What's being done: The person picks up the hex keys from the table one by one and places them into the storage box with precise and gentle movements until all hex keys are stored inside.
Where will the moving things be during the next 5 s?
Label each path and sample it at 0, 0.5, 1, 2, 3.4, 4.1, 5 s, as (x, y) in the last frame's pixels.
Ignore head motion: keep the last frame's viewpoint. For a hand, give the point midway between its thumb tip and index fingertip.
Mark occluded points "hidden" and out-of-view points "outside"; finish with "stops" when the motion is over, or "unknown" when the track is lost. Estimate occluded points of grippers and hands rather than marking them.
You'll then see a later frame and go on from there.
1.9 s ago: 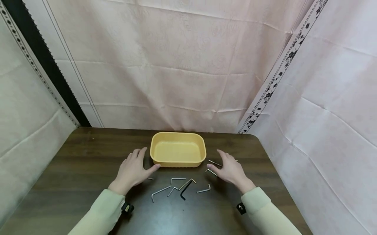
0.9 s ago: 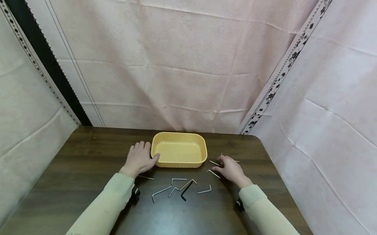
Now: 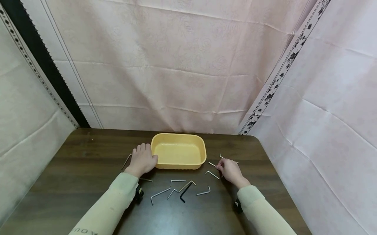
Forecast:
thin brass-colored hex key: (214, 165) (214, 165) (214, 157) (180, 149) (178, 157) stops
right hand: (216, 167) (216, 167) (217, 160) (183, 152) (205, 148) (221, 157) (221, 158)

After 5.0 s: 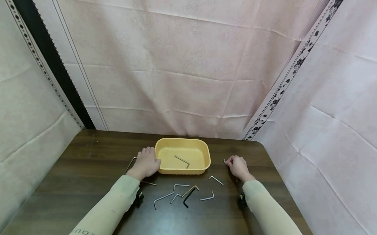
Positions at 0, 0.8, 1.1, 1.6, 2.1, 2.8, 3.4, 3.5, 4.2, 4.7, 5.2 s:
small silver hex key: (226, 162) (213, 151) (203, 151) (186, 152) (184, 156) (186, 159) stops
right hand: (225, 163) (213, 152) (202, 151) (187, 154) (187, 157) (190, 151) (223, 158) (229, 160) (234, 172) stops

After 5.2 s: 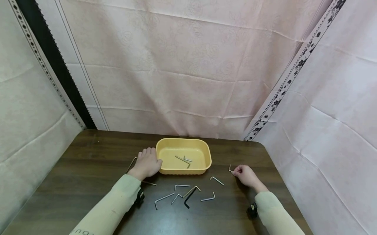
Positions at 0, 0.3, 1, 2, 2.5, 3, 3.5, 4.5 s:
long thin metal hex key: (232, 171) (232, 168) (213, 154) (182, 156) (178, 161) (179, 163) stops
right hand: (232, 173) (233, 170) (214, 156) (184, 158) (180, 162) (180, 162) (194, 157) (217, 177)

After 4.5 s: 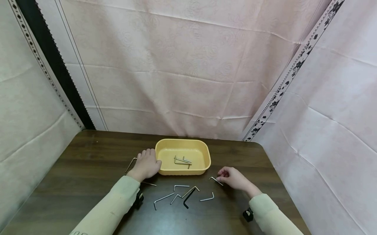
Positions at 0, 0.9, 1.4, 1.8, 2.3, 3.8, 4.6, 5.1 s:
silver hex key: (216, 180) (215, 180) (214, 181) (215, 177) (213, 164) (184, 156) (186, 157) (187, 158)
right hand: (216, 177) (217, 183) (217, 183) (219, 178) (215, 165) (187, 158) (189, 158) (189, 152)

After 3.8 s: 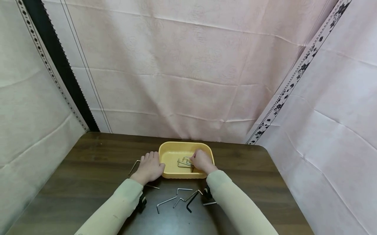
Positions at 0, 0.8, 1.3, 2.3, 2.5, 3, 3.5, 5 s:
silver hex key: (210, 203) (210, 203) (210, 203) (210, 203) (210, 203) (210, 203) (211, 203) (209, 188)
right hand: (191, 160) (192, 161) (192, 155) (206, 176) (208, 180) (209, 193) (210, 200) (211, 190)

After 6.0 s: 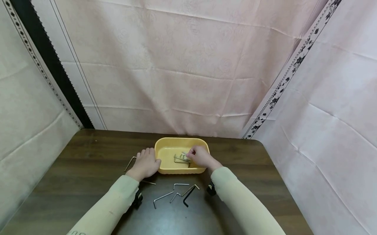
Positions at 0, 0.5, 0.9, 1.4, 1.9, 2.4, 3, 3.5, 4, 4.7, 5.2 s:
right hand: (187, 156) (187, 158) (188, 159) (185, 153) (193, 163) (194, 174) (193, 188) (192, 190) (191, 190) (190, 192) (191, 193)

